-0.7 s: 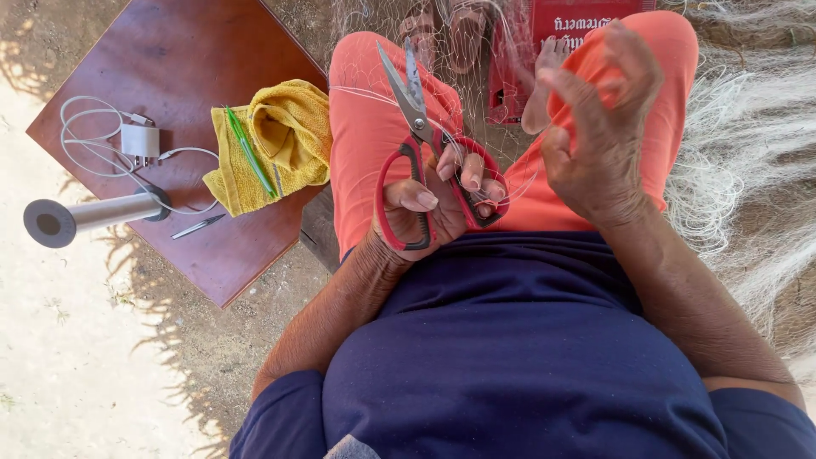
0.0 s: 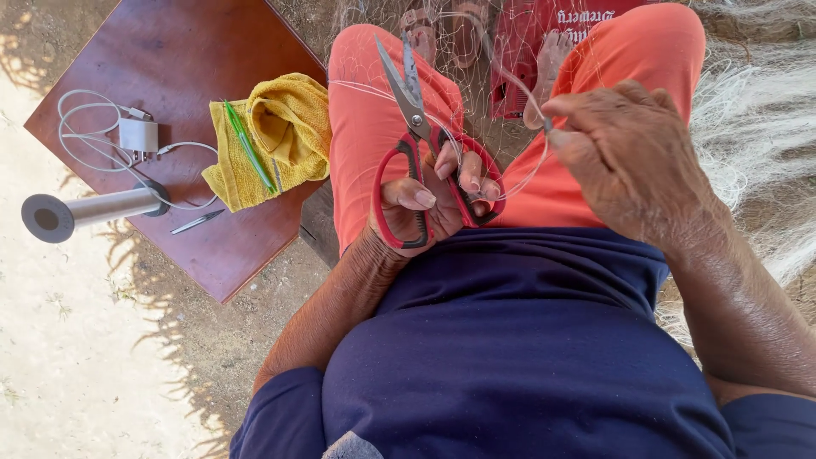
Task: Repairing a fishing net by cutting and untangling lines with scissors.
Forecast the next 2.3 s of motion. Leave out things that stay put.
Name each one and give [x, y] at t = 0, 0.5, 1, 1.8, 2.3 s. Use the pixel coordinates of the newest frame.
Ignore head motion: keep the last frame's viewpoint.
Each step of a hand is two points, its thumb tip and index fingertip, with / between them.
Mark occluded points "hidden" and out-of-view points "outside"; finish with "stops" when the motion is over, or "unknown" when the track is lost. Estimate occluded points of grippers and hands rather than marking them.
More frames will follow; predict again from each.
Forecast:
right hand: [562, 133]/[548, 119] [551, 134]/[549, 132] [538, 141]/[534, 133] [530, 147]/[526, 145] [561, 129]/[562, 126]

